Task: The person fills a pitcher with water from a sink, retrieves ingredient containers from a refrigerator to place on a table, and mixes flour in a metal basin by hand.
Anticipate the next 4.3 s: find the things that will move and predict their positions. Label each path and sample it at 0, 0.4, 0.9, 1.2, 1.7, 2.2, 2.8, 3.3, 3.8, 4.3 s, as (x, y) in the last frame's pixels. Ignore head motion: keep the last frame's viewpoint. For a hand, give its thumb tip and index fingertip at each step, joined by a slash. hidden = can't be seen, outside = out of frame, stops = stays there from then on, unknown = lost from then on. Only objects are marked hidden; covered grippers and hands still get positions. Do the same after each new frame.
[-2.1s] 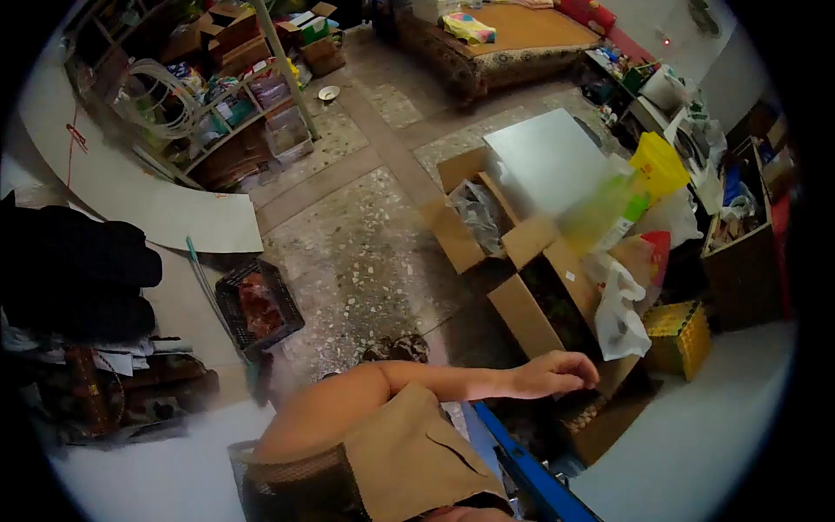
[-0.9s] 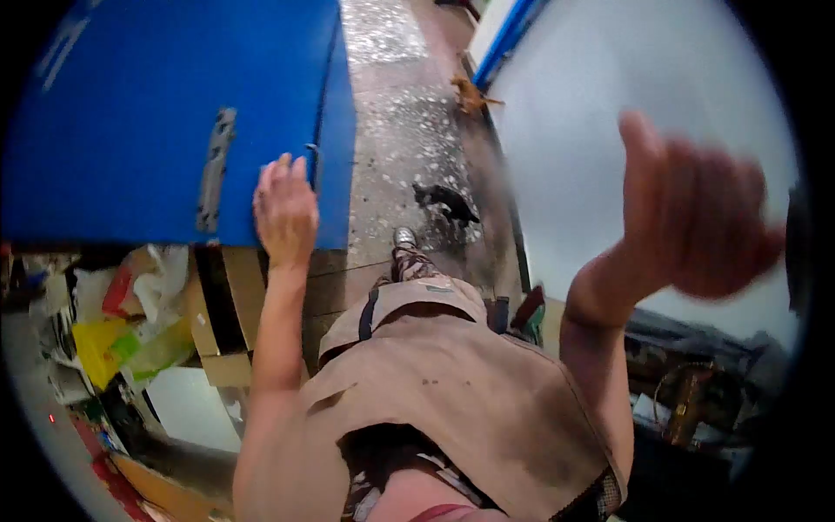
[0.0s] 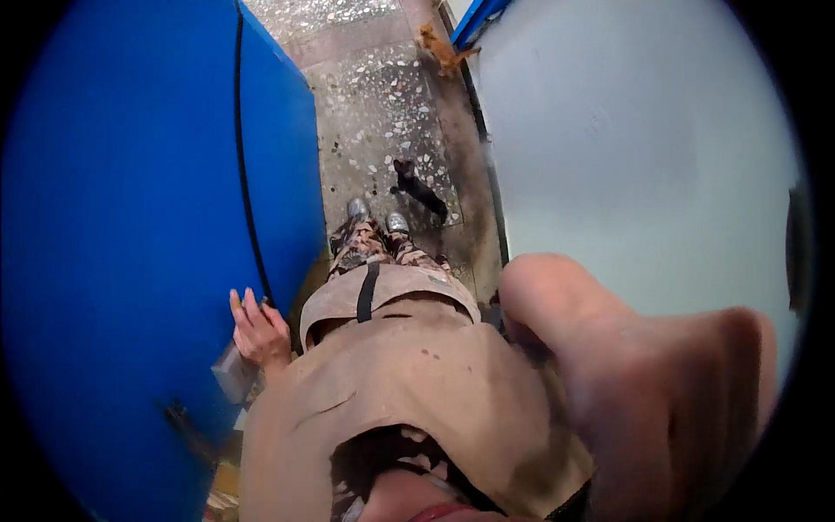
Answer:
blue door: (144, 248) (142, 194) (115, 115) (138, 42) outside stops
left hand: (258, 307)/(247, 291) (262, 314)/(245, 302) (276, 205)/(260, 191) (303, 113)/(287, 105) (348, 42)/(332, 44) outside outside outside unknown

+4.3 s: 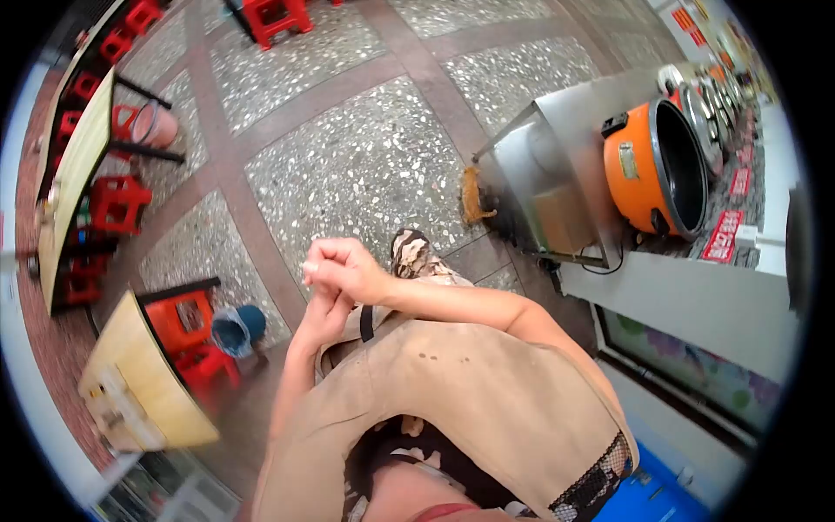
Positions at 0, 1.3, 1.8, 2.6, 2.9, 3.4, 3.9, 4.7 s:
left hand: (351, 291)/(348, 260) outside (382, 122)/(388, 127) (287, 488)/(285, 488) (269, 497)/(268, 495) outside (202, 515)/(201, 513) outside
right hand: (310, 266)/(322, 278) outside (406, 129)/(399, 114) (241, 455)/(244, 452) (232, 488)/(235, 487) (207, 509)/(209, 509) (166, 494)/(168, 495) outside

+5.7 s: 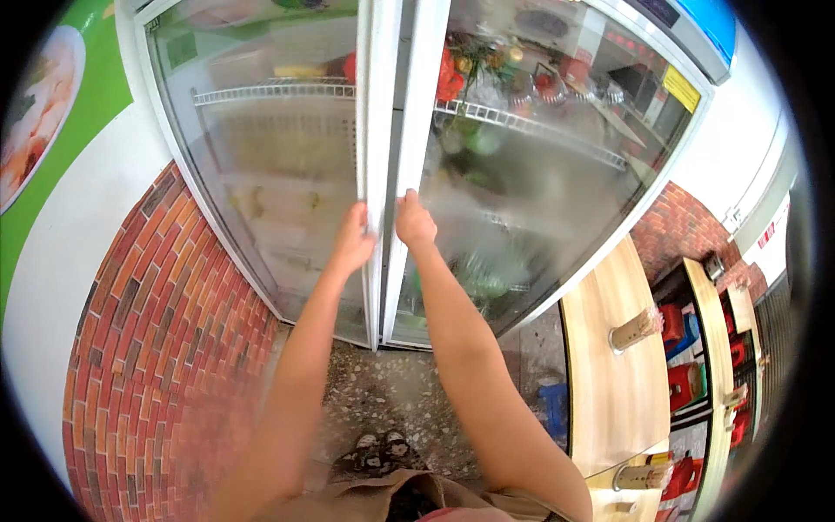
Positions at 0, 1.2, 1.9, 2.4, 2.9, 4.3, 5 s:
left glass fridge door: (274, 170) (118, 147) (116, 223) stops
right glass fridge door: (535, 170) (528, 140) stops
clear tub of green mung beans: hidden (314, 35) (314, 35) (317, 37) (268, 63) outside hidden
red plastic bag: (446, 74) (389, 41) (383, 35) (358, 36) stops
left hand: (368, 237)/(364, 208) (207, 164)/(202, 150) (255, 53)/(252, 41) (278, 17)/(283, 24) (215, 55)/(237, 48) (470, 470)/(476, 460) (250, 133)/(252, 119)
right hand: (399, 201)/(407, 200) (368, 72)/(375, 62) (355, 58)/(369, 44) (364, 12)/(368, 18) (296, 75)/(308, 89) outside (425, 271)/(419, 269)

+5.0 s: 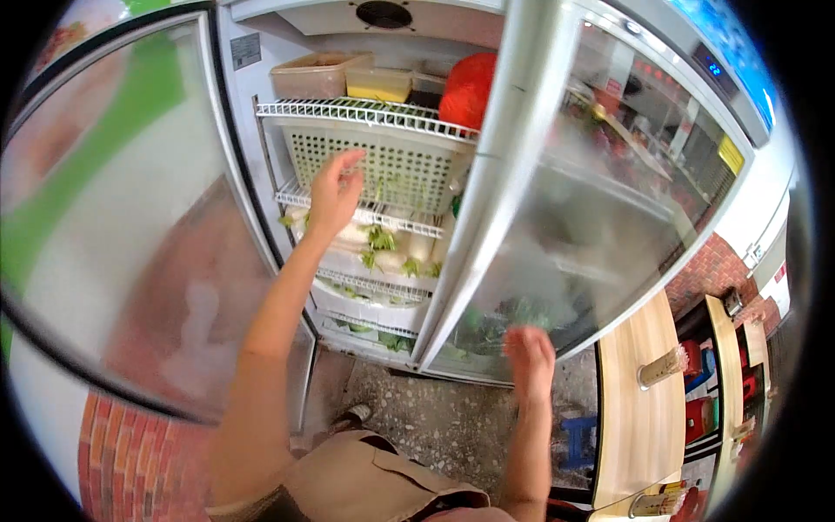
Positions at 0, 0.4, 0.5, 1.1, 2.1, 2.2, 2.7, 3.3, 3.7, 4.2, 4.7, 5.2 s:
clear tub of yellow millet: (378, 84) (364, 74) (363, 74) (362, 77) (360, 80) (357, 81) (358, 129) outside hidden hidden hidden hidden
left hand: (361, 175)/(363, 158) (334, 78)/(338, 69) (330, 77)/(334, 69) (330, 71)/(331, 73) (323, 57)/(322, 73) (317, 61)/(317, 75) (293, 126)/(303, 111) outside unknown
right hand: (531, 338)/(524, 335) (393, 69)/(396, 80) (391, 71)/(396, 82) (400, 74)/(402, 82) (411, 85)/(412, 91) (410, 88)/(409, 94) (448, 164)/(446, 158) unknown

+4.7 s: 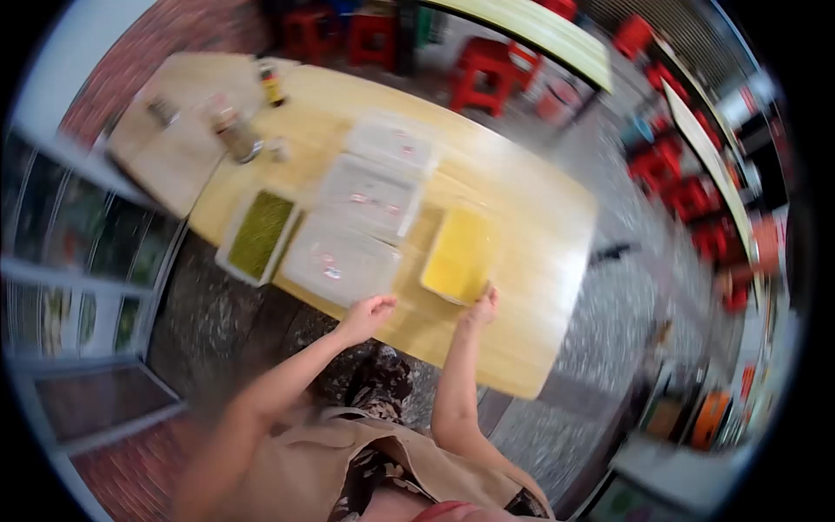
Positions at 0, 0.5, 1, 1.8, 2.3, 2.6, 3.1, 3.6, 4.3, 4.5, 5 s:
clear tub of yellow millet: (459, 254) (481, 233) hidden hidden hidden hidden hidden hidden (474, 228) stops
clear tub of black rice: hidden hidden hidden hidden hidden hidden hidden hidden (130, 384) (230, 404) (413, 358)
left hand: (385, 311)/(389, 301) (197, 403)/(198, 395) (100, 394)/(99, 387) unknown
right hand: (480, 294)/(489, 283) (414, 243)/(436, 243) (99, 276)/(103, 267) unknown

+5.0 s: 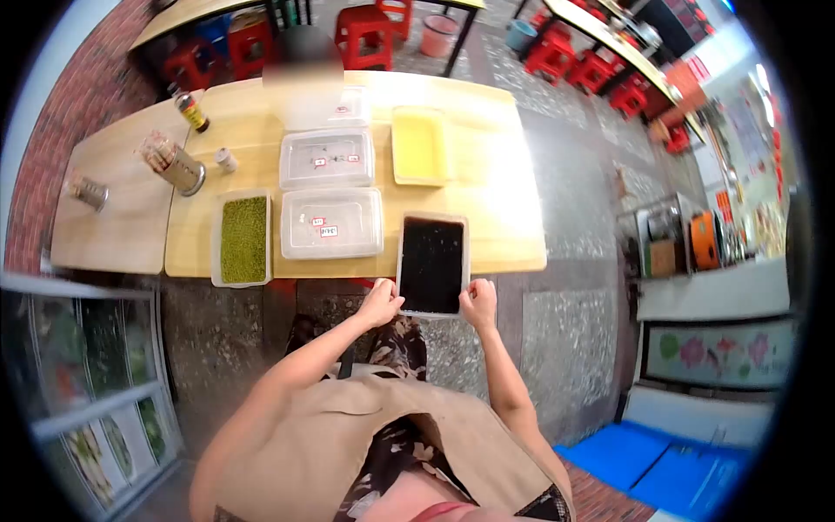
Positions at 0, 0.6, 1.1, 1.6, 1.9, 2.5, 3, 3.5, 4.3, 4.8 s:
clear tub of black rice: (432, 265) (409, 242) stops
beige tub of mixed beans and grains: hidden hidden hidden hidden hidden hidden hidden hidden (210, 380) (493, 207)
left hand: (401, 299)/(392, 295) (286, 362)/(280, 353) (177, 490)/(175, 486) unknown
right hand: (467, 291)/(472, 292) (362, 227)/(381, 202) (130, 442)/(121, 431) unknown

